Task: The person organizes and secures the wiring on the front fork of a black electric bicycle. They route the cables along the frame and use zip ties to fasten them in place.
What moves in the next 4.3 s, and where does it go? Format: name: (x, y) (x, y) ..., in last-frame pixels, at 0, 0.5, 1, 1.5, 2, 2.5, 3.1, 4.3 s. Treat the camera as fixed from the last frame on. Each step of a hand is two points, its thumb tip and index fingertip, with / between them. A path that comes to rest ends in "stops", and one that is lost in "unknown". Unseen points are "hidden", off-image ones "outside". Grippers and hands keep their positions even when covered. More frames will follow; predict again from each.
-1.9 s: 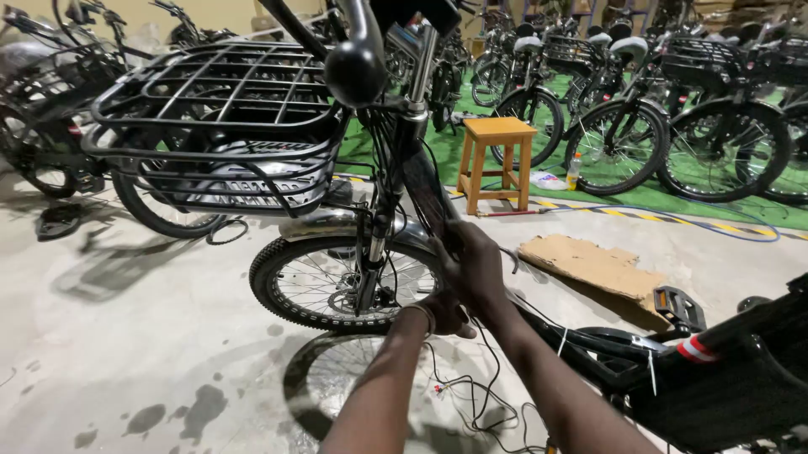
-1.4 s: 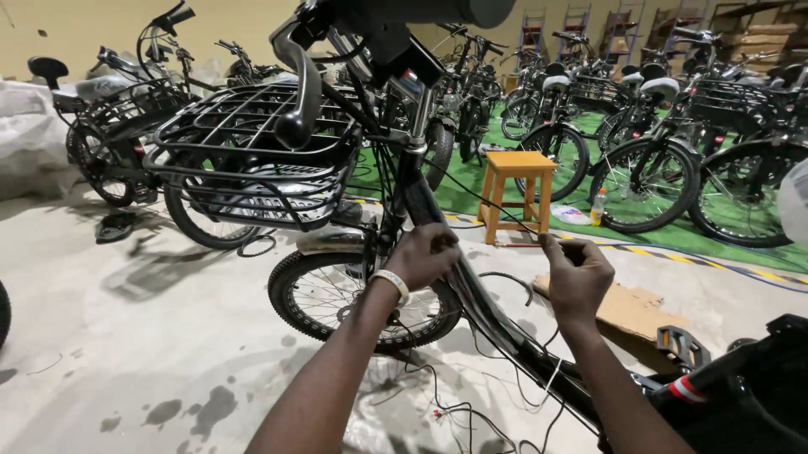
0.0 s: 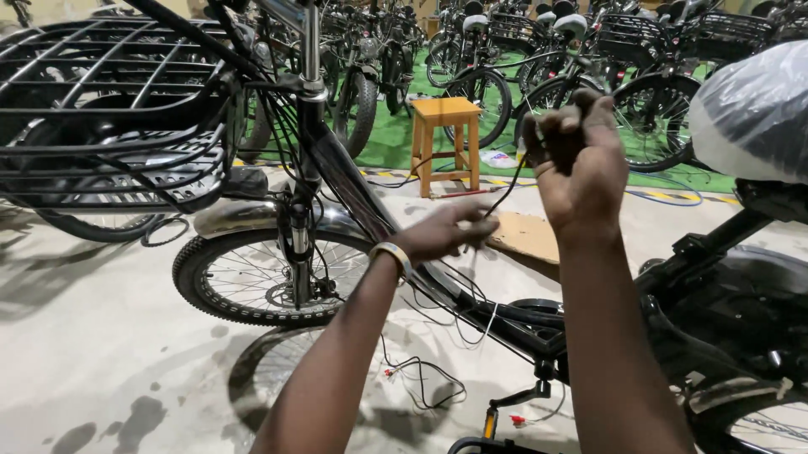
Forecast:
thin black wire bundle: (508, 192) (469, 155) (454, 192) (408, 323) (356, 326) (395, 331) (375, 339) (387, 310)
e-bike front fork with wheel, basket and handlebar: (297, 214) (297, 214) (297, 214) (281, 218) (288, 228) (304, 220) (319, 217) (327, 201)
left hand: (496, 225)/(495, 214) (449, 88)/(476, 107) (402, 195)/(403, 195) (302, 220)/(275, 218) (336, 277)/(306, 275) (318, 260)/(313, 278) (317, 284)/(311, 280) (314, 234)/(306, 213)
right hand: (617, 101)/(587, 96) (481, 166)/(470, 170) (497, 194)/(492, 196) (444, 233)/(446, 230) (352, 290)/(361, 287) (367, 265)/(374, 258) (352, 268)/(384, 251) (367, 255)/(374, 254)

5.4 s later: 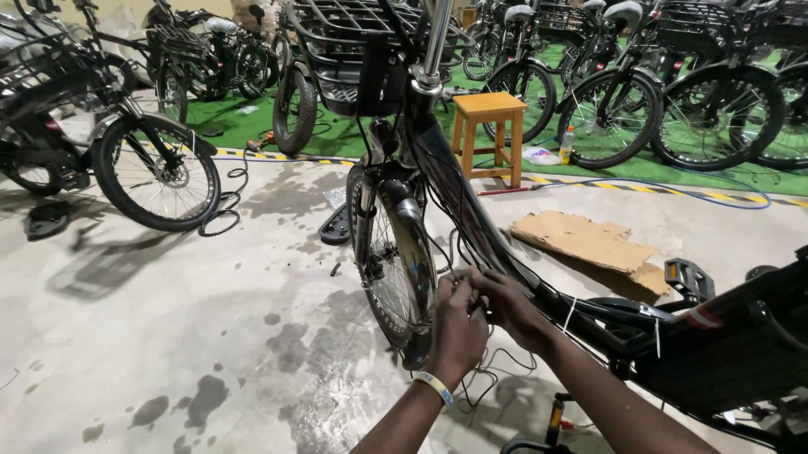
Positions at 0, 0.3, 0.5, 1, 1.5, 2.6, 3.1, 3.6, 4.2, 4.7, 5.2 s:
thin black wire bundle: (480, 322) (509, 310) (549, 297) (452, 327) (453, 361) (500, 317) (445, 281) (458, 305) (453, 310) (469, 321) (473, 319)
left hand: (477, 296)/(481, 275) (487, 280)/(472, 262) (558, 335)/(559, 330) (438, 246)/(451, 266) (452, 296)/(448, 299) (512, 306)/(515, 334) (426, 220)/(442, 211) (410, 207)/(429, 208) (430, 225)/(451, 226) (436, 252)/(451, 236) (468, 259)/(475, 269)
right hand: (466, 272)/(465, 285) (503, 232)/(500, 242) (540, 220)/(533, 201) (436, 329)/(433, 336) (460, 391)/(465, 396) (492, 234)/(466, 260) (440, 288)/(431, 315) (481, 352)/(482, 349) (462, 308)/(462, 294) (497, 260)/(483, 284) (471, 326)/(477, 324)

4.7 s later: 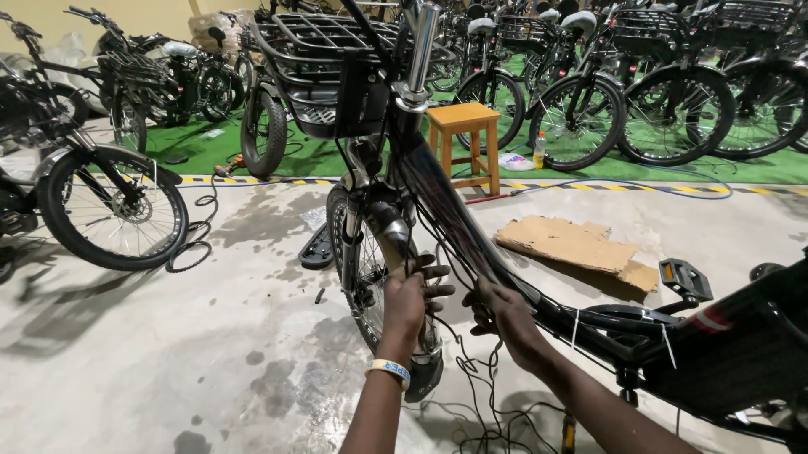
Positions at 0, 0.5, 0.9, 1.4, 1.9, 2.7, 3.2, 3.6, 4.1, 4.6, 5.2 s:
thin black wire bundle: (454, 340) (460, 339) (450, 345) (474, 340) (479, 398) (475, 390) stops
left hand: (417, 276)/(431, 258) (451, 281)/(459, 291) (371, 254)/(387, 269) (456, 285)/(467, 300) (473, 303)/(484, 313) (481, 361)/(462, 351) (471, 387)/(445, 354) outside outside outside outside
right hand: (479, 279)/(467, 305) (460, 349)/(465, 345) (461, 390)/(464, 364) (476, 361)/(482, 354) outside outside outside (513, 453)/outside outside outside unknown

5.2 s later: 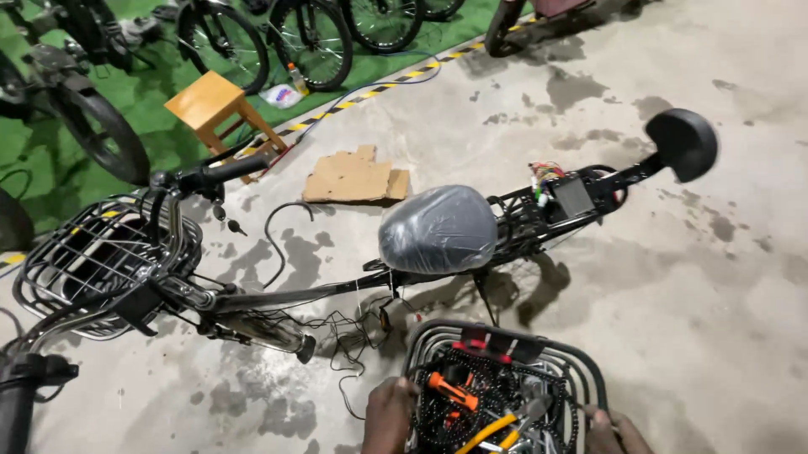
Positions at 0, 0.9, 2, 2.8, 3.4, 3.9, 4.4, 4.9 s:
black wire basket of tools: (499, 410) (783, 264) (748, 8) outside outside (324, 12) (269, 31) (262, 96)
left hand: (402, 381)/(418, 395) (635, 242)/(646, 260) (649, 57)/(664, 62) (514, 48)/(524, 49) (412, 52)/(417, 49) (315, 64)/(321, 80) (279, 74)/(279, 77) (280, 123)/(285, 128)
right hand: (601, 422)/(589, 416) outside outside outside outside outside (220, 6)/(231, 21) (216, 77)/(230, 87)

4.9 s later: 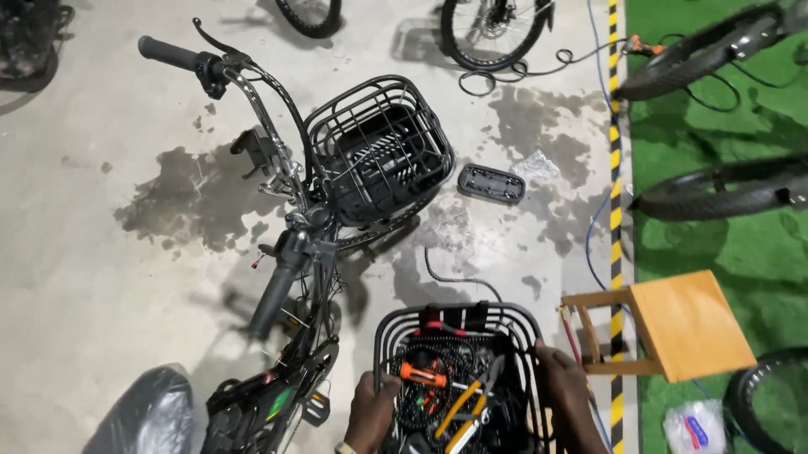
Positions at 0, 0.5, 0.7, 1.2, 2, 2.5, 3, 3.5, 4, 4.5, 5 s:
black wire basket of tools: (461, 388) (432, 350) (415, 340) (376, 346) (380, 355) stops
black spiral cable wrap: (454, 280) (454, 280) (454, 280) (454, 280) (421, 271) (420, 279) (334, 319) (339, 297) (342, 279) (329, 295) (332, 282)
left hand: (393, 385)/(394, 387) (394, 378)/(390, 382) (383, 365)/(372, 371) (347, 343)/(343, 348) (355, 339)/(349, 335) (364, 320)/(353, 313) (336, 299)/(337, 297) (339, 286)/(335, 281) (345, 279)/(340, 277) (329, 294)/(326, 290) (334, 275)/(334, 269)
right hand: (541, 346)/(537, 355) (461, 302)/(459, 318) (426, 293)/(432, 303) (378, 301)/(390, 306) (417, 282)/(424, 275) (405, 271)/(407, 268) (333, 291)/(328, 296) (334, 285)/(329, 277) (334, 233)/(340, 231) (317, 233)/(322, 226) (321, 218)/(322, 209)

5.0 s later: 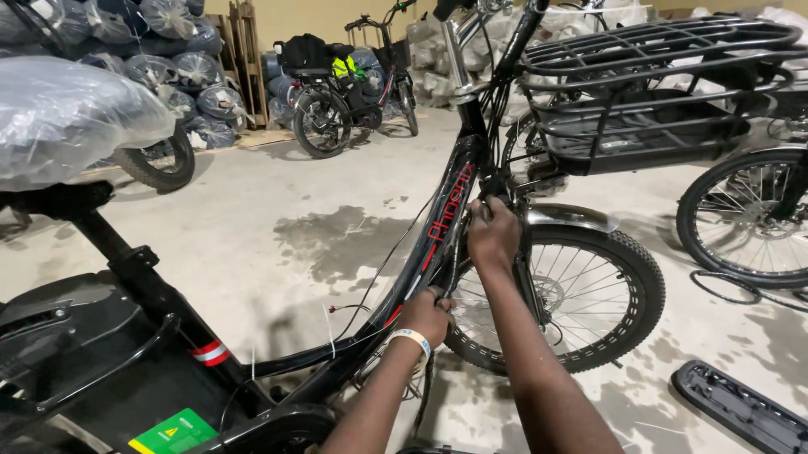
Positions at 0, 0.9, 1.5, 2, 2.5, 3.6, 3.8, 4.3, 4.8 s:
black spiral cable wrap: (444, 290) (398, 333) (388, 334) (403, 353) hidden (398, 327) (399, 327) (405, 314) (404, 310)
left hand: (447, 304)/(450, 305) (378, 433)/(371, 426) outside outside (329, 441)/(355, 441) (338, 433)/(327, 427) (319, 451)/(320, 442) (338, 421)/(341, 413) (306, 451)/(311, 442)
right hand: (477, 202)/(483, 199) (457, 200)/(473, 196) (472, 191)/(457, 193) unknown

